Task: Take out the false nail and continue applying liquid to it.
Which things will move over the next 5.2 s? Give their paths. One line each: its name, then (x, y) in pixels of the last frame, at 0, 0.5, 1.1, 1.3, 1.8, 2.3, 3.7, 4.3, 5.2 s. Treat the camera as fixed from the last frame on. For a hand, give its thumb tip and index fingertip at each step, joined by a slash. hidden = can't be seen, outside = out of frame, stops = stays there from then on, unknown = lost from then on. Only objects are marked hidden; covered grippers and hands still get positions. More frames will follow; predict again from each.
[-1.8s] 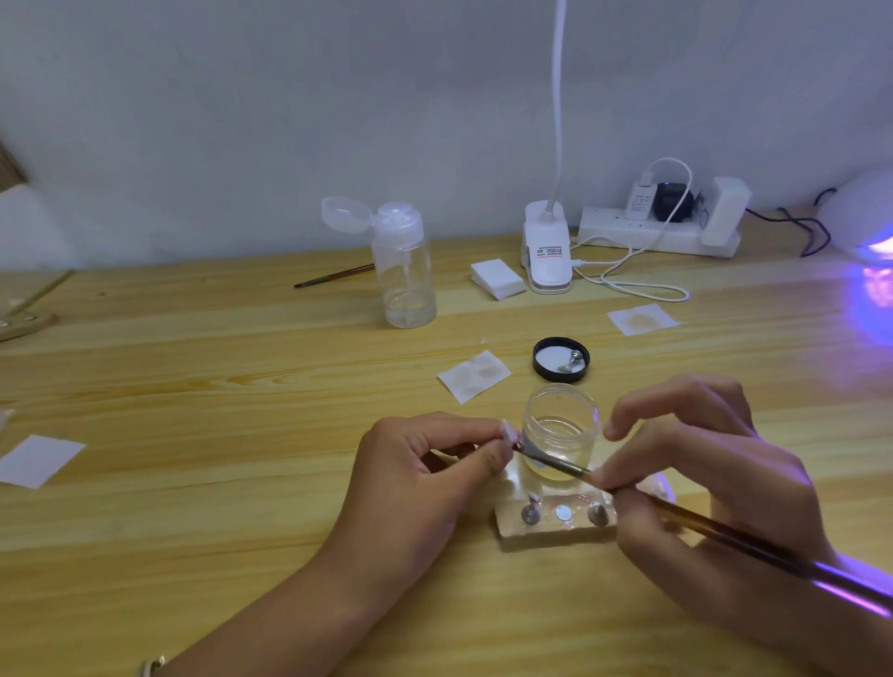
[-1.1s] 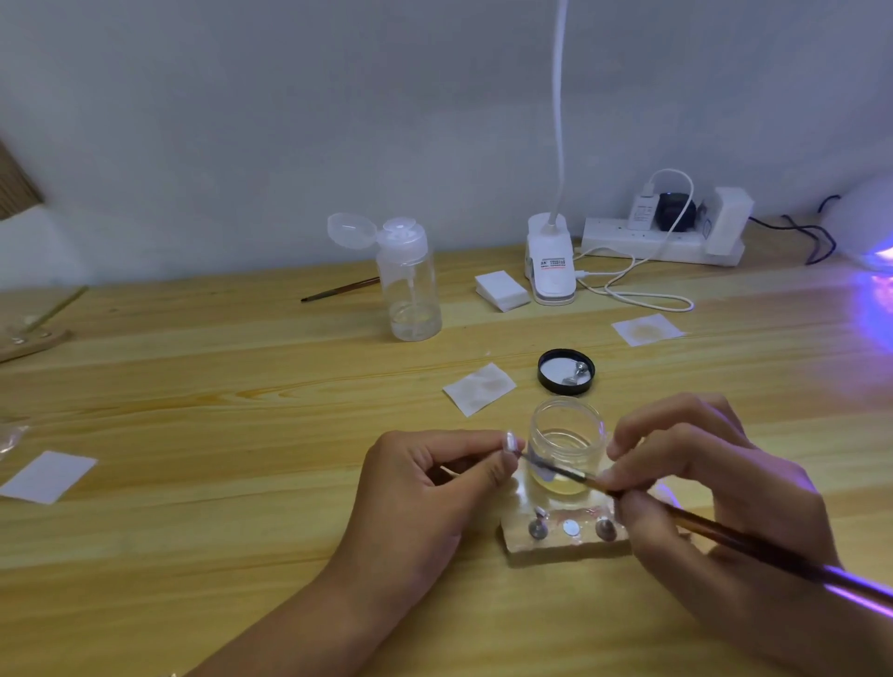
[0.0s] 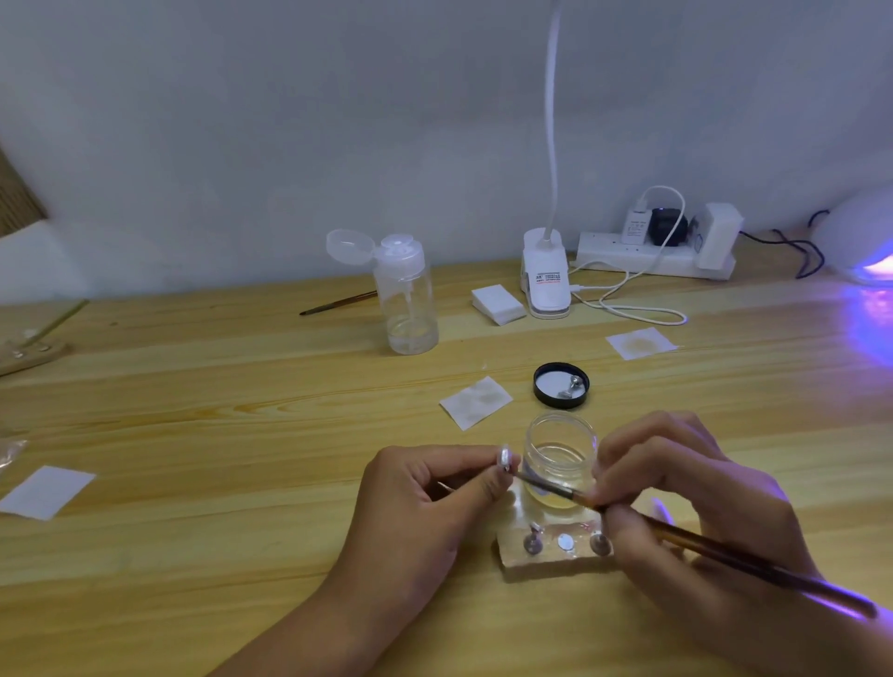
brown-handled nail brush: (685, 520) (668, 498) (693, 488) (685, 490) (680, 492) (698, 501) (705, 504) (680, 479) (691, 492)

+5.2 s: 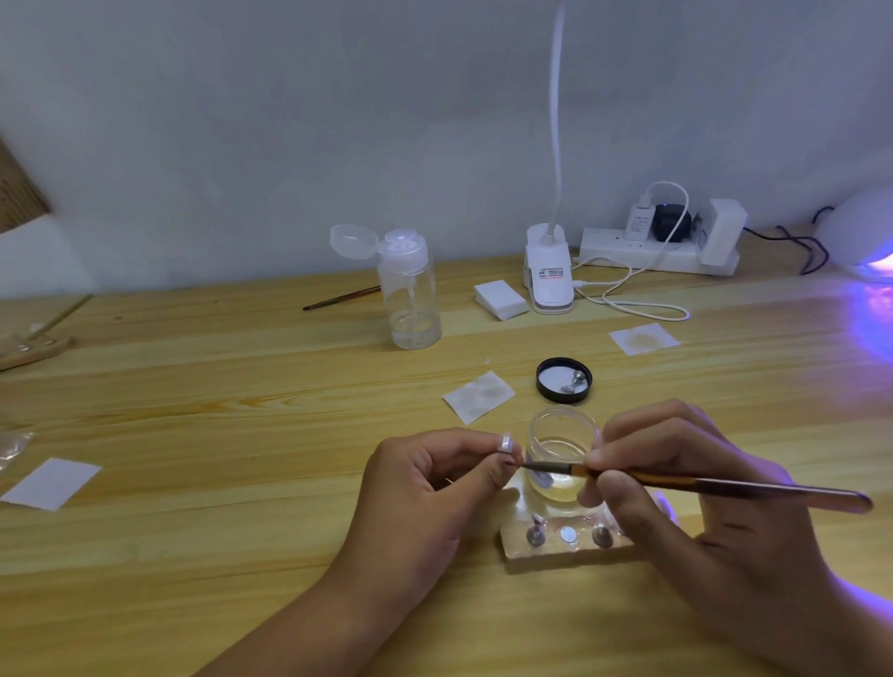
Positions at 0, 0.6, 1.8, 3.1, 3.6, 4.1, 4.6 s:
brown-handled nail brush: (695, 484) (722, 446) (718, 429) (723, 435) (683, 437) (645, 437) (646, 442)
pearly false nail on metal peg: (507, 444) (511, 441) (569, 515) (491, 522) (494, 519) (511, 541) (506, 506)
wooden nail holder block: (589, 539) (589, 539) (594, 538) (521, 542) stops
left hand: (519, 464)/(526, 446) (532, 457)/(537, 445) (596, 559)/(574, 518) (509, 563)/(490, 537) (509, 541)/(495, 524) (502, 545)/(497, 543) (499, 500)/(490, 503)
right hand: (608, 463)/(590, 465) (640, 433)/(631, 428) (643, 419)/(632, 421) (643, 427)/(631, 434) (621, 436)/(605, 442) (599, 439)/(585, 448) (600, 440)/(591, 453)

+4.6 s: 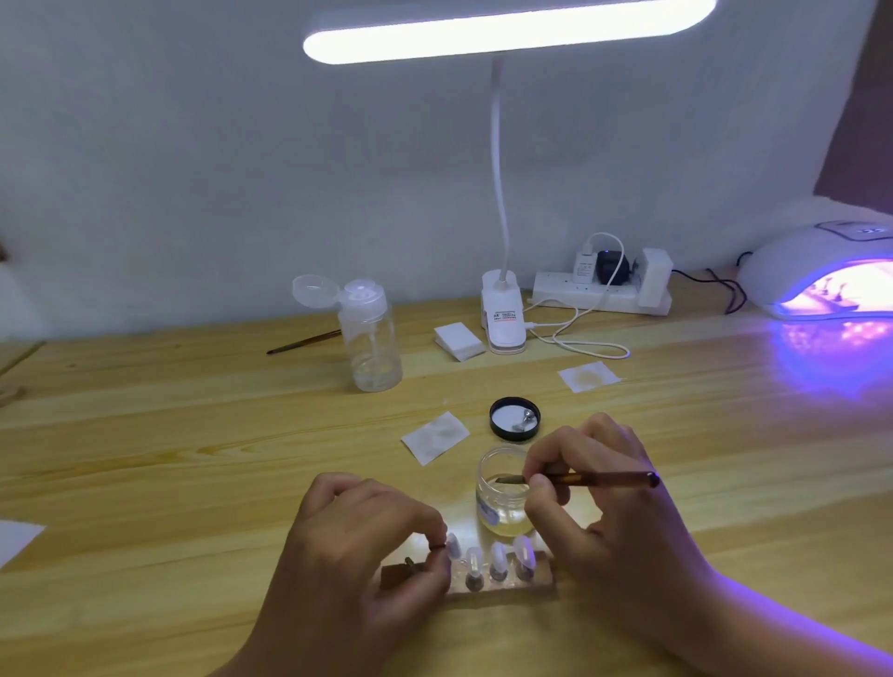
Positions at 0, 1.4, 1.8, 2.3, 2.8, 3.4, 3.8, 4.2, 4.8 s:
brown-handled nail brush: (576, 479) (603, 546) (598, 545) (609, 542) (594, 530) (597, 533) (602, 522) (605, 539) (605, 539)
pearly false nail on metal peg: (452, 546) (444, 503) stops
left hand: (445, 541)/(437, 544) (440, 515)/(448, 508) (438, 513)/(452, 509) (437, 515)/(454, 512) (439, 512)/(448, 494) (444, 511)/(448, 496) (442, 514)/(448, 494) (443, 515)/(448, 493) (436, 513)/(445, 501)
right hand: (535, 478)/(529, 490) (512, 519)/(506, 508) (509, 519)/(504, 526) (535, 532)/(519, 534) (521, 504)/(505, 508) (540, 506)/(517, 508) (535, 495)/(517, 494) (532, 511)/(512, 513) (524, 519)/(512, 526)

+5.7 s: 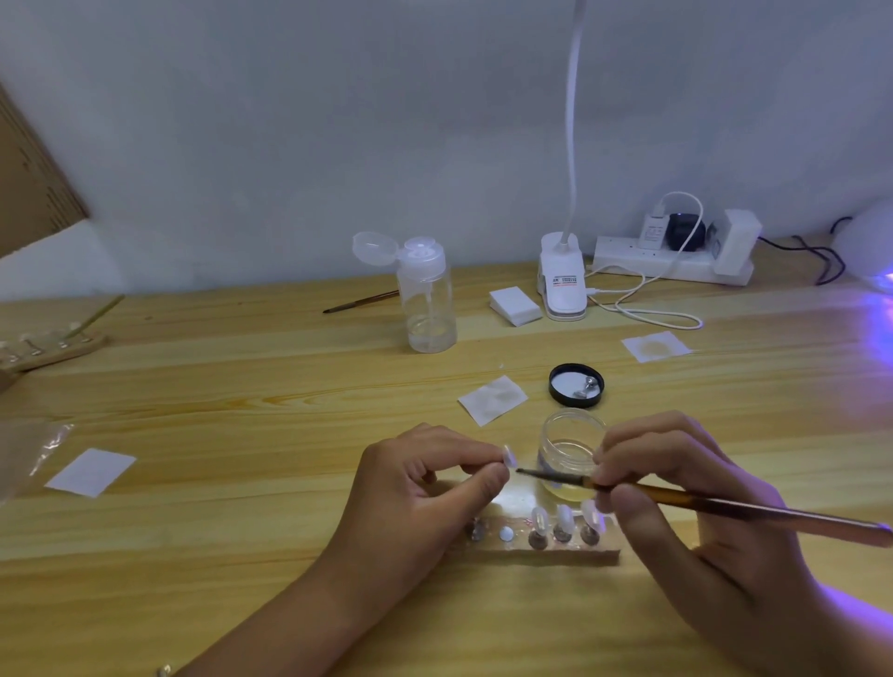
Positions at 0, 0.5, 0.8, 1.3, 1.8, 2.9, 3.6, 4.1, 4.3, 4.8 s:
brown-handled nail brush: (706, 504) (697, 501) (687, 507) (701, 487) (711, 465) (658, 432) (678, 434) (682, 435) stops
pearly false nail on metal peg: (509, 456) (506, 455) (505, 455) (506, 454) (511, 522) (504, 519) stops
pearly false nail on metal peg: (539, 523) (539, 523) (539, 523) (539, 523) (539, 523) (542, 524) (524, 502) (500, 437) (493, 430) (492, 431)
left hand: (502, 471)/(514, 461) (510, 465)/(514, 457) (513, 462)/(516, 456) (516, 468)/(520, 460) (521, 537)/(519, 534) (556, 543)/(543, 528) (533, 503)/(532, 498) (507, 453)/(512, 434) (500, 457)/(509, 441) (498, 466)/(509, 447)
right hand: (609, 475)/(593, 476) (614, 466)/(589, 472) (607, 470)/(585, 471) (615, 461)/(601, 456) (629, 443)/(616, 444) (610, 431)/(603, 447) (626, 429)/(613, 445) (626, 428)/(611, 442) (627, 428)/(612, 429) (628, 431)/(614, 431)

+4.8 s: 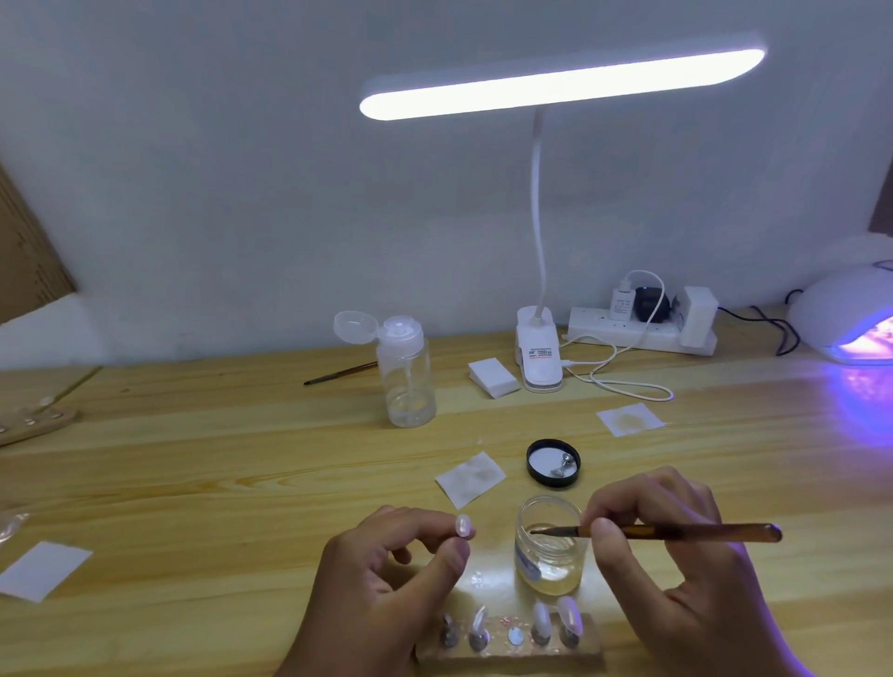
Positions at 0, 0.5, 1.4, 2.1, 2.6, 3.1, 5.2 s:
brown-handled nail brush: (656, 532) (665, 533) (673, 530) (710, 538) (742, 546) (757, 549) (645, 621)
pearly false nail on metal peg: (463, 526) (467, 532) (463, 527) (472, 544) (467, 538) (464, 533) (477, 552)
right hand: (598, 525)/(585, 524) (603, 522)/(589, 521) (617, 518)/(601, 538) (636, 523)/(624, 541) (664, 530)/(653, 552) (679, 534)/(666, 557) (567, 583)/(534, 569)

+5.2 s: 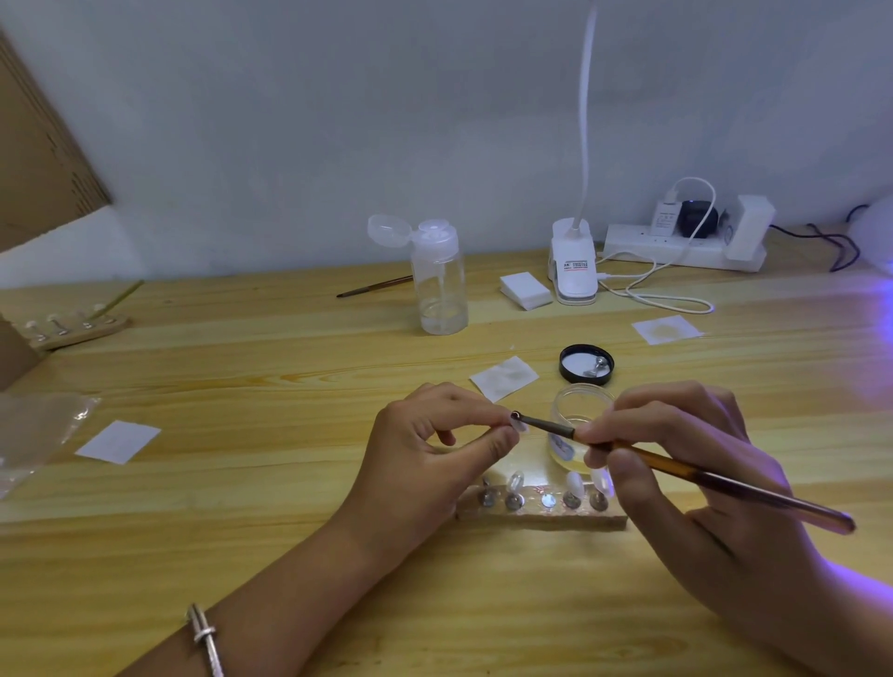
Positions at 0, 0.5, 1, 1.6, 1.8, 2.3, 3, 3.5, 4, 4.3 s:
brown-handled nail brush: (684, 470) (681, 473) (697, 480) (679, 474) (694, 476) (674, 469) (693, 463) (681, 456) (670, 469) (659, 462)
right hand: (608, 442)/(575, 431) (602, 436)/(569, 432) (615, 453)/(584, 451) (607, 449)/(574, 436) (624, 452)/(590, 448) (610, 445)/(581, 429) (624, 438)/(595, 430) (617, 434)/(589, 426) (611, 447)/(579, 437) (607, 446)/(573, 428)

